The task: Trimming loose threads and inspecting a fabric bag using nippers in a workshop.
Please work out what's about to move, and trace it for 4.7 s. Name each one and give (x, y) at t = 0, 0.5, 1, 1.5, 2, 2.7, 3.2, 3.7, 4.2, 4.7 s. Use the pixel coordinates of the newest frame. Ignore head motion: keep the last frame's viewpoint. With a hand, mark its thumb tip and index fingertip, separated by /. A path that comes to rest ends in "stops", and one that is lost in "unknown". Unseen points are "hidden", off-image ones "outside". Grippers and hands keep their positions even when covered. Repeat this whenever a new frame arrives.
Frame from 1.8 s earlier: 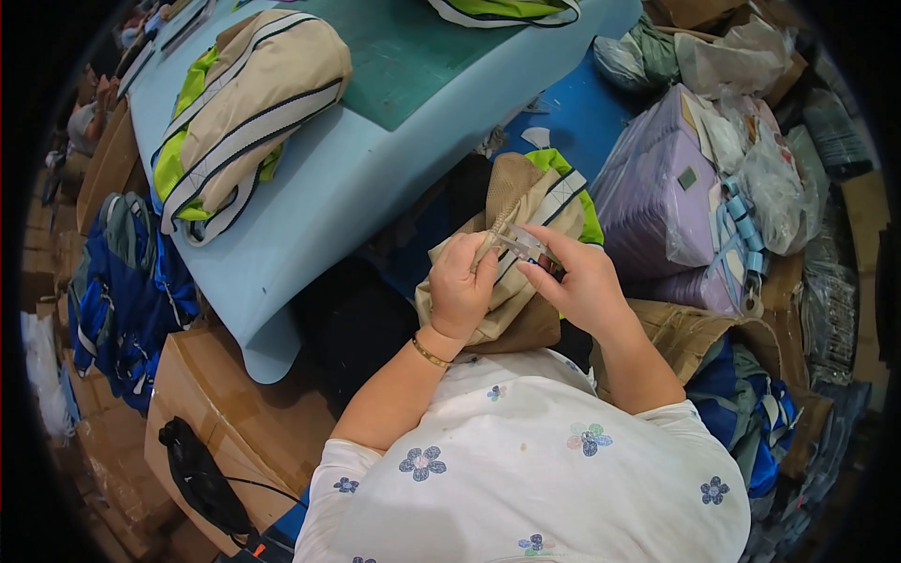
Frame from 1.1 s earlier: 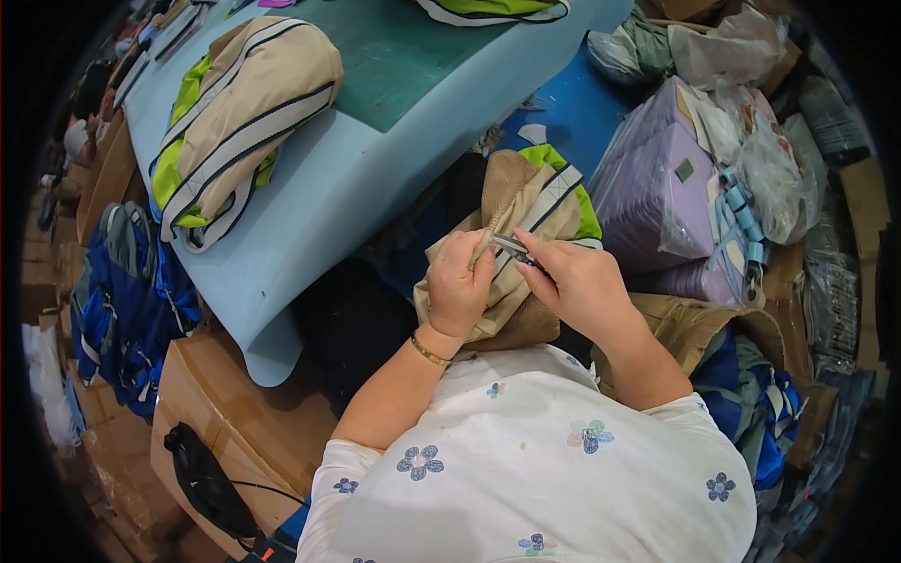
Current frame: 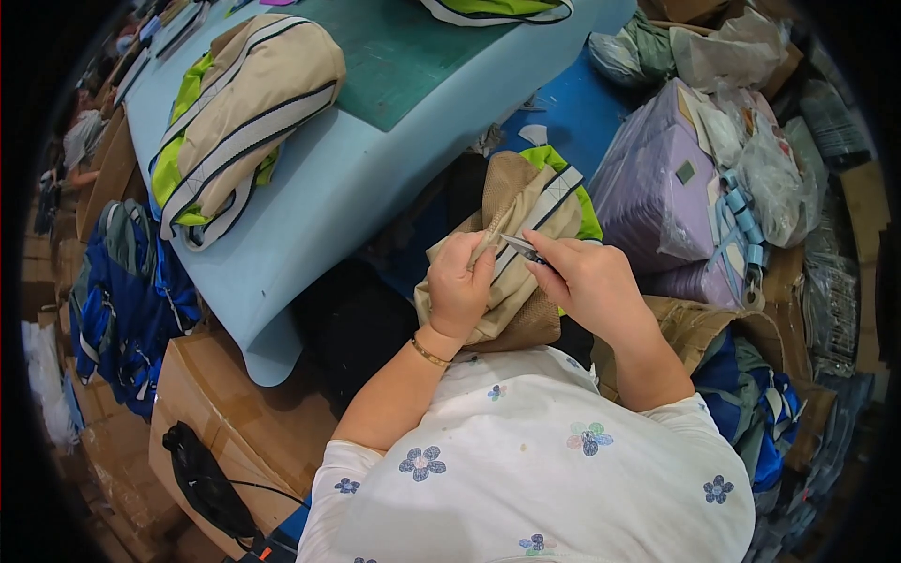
blue-handled thread nippers: (528, 249) (525, 250) (522, 251) (519, 250) (517, 222) (521, 230) (533, 235) (517, 259) (535, 232) (534, 231)

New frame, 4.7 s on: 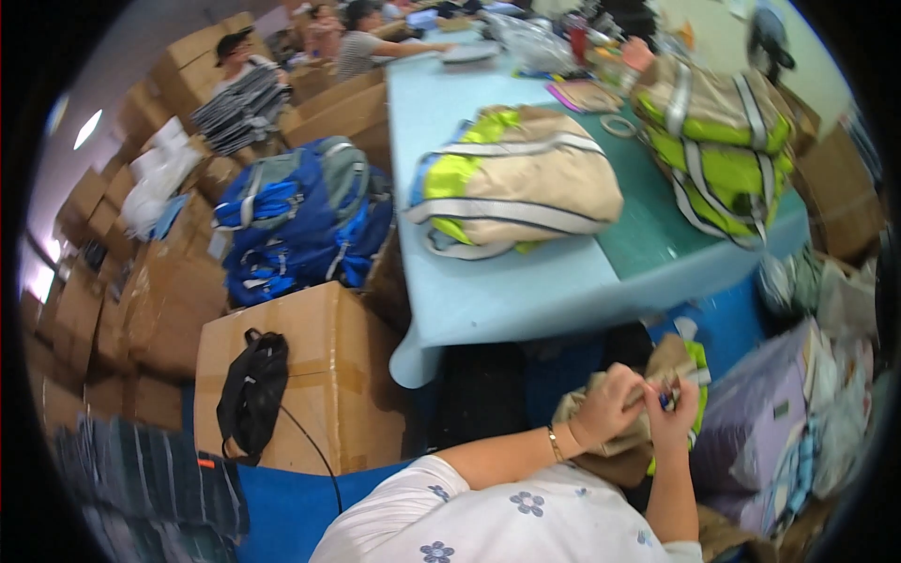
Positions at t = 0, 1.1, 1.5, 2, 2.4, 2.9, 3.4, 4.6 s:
beige and lime green fabric bag: (636, 425) (642, 410) stops
blue-handled thread nippers: (666, 398) (674, 393) (666, 367) (665, 363) (666, 385) (654, 400) stops
left hand: (644, 401)/(642, 377) (648, 394)/(646, 374) (634, 382)/(634, 367) (631, 383)/(627, 375) (630, 383)/(625, 378) (632, 389)/(632, 380) stops
right hand: (646, 389)/(669, 381) (654, 389)/(673, 381) (650, 372)/(662, 345) (645, 368)/(657, 346) (651, 390)/(671, 360) (647, 412)/(658, 375) (650, 412)/(658, 380) (648, 412)/(655, 381)

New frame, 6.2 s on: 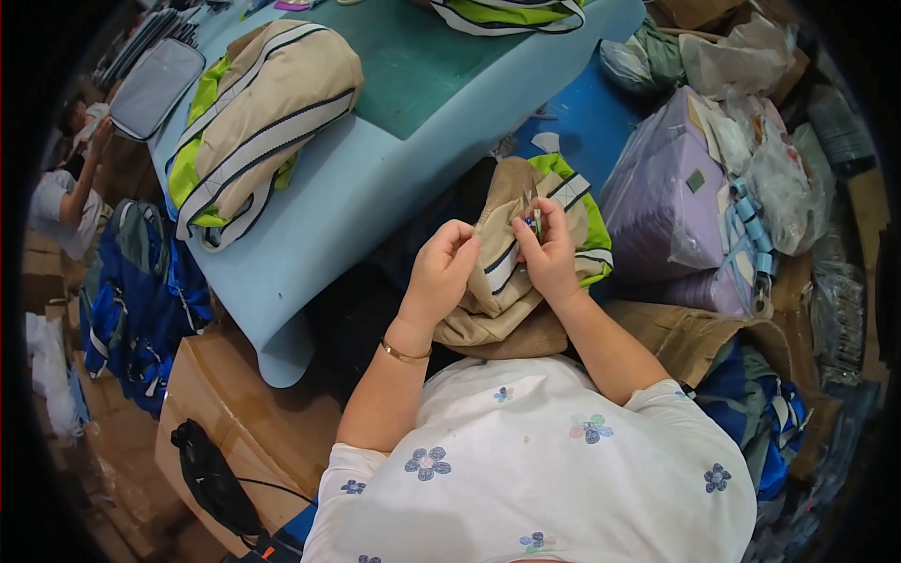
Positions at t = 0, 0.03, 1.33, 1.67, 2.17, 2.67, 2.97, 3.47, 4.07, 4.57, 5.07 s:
beige and lime green fabric bag: (510, 265) (509, 264) (518, 250) (515, 261) (518, 259) (525, 258) (532, 262) (530, 262) (529, 262) (525, 256) (517, 259)
blue-handled thread nippers: (532, 217) (532, 216) (520, 265) (531, 172) (422, 105) (508, 186) (523, 211) (516, 211) (515, 219) (409, 103) (398, 96)
left hand: (476, 245)/(481, 243) (476, 245)/(480, 243) (465, 238)/(473, 244) (474, 250)/(470, 246) (472, 254)/(482, 232) (490, 240)/(484, 230) (497, 243)/(493, 233) (494, 247)/(491, 238) (493, 249)/(491, 238) (467, 253)/(468, 212) (440, 292)/(463, 258)
right hand: (517, 223)/(527, 204) (515, 225)/(526, 205) (516, 269)/(513, 239) (524, 192)/(530, 154) (428, 115)/(420, 96) (535, 185)/(513, 175) (561, 206)/(543, 201) (561, 206)/(544, 198) (557, 210)/(542, 205) (426, 112)/(407, 101) (522, 145)/(530, 145)

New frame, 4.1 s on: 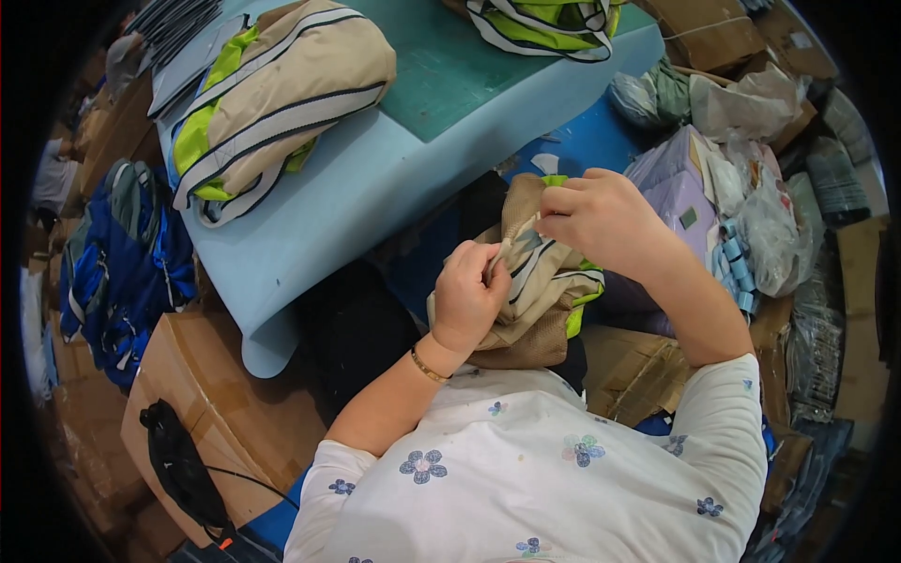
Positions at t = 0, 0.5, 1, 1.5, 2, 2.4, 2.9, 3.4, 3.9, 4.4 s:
beige and lime green fabric bag: (532, 279) (527, 273) (515, 274) (514, 293) (511, 296) (508, 296) (512, 301) (508, 303) (492, 313) (516, 300)
blue-handled thread nippers: (531, 236) (435, 107) (426, 98) stops
left hand: (498, 262)/(498, 251) (471, 263)/(478, 223) (439, 299)/(466, 268) (512, 243)/(515, 228) (486, 215)/(493, 225) (499, 219)/(500, 230) (502, 284)/(502, 247) (513, 371)/(543, 347) (426, 269)/(411, 260) (431, 265)/(431, 282)
right hand: (568, 233)/(554, 226) (448, 118)/(430, 104) (531, 164)/(538, 165) (579, 226)/(571, 241) (576, 226)/(578, 220) (530, 275)/(549, 246) (546, 304)/(547, 297) (593, 290)/(591, 282) (546, 322)/(564, 295) (565, 326)/(581, 323)

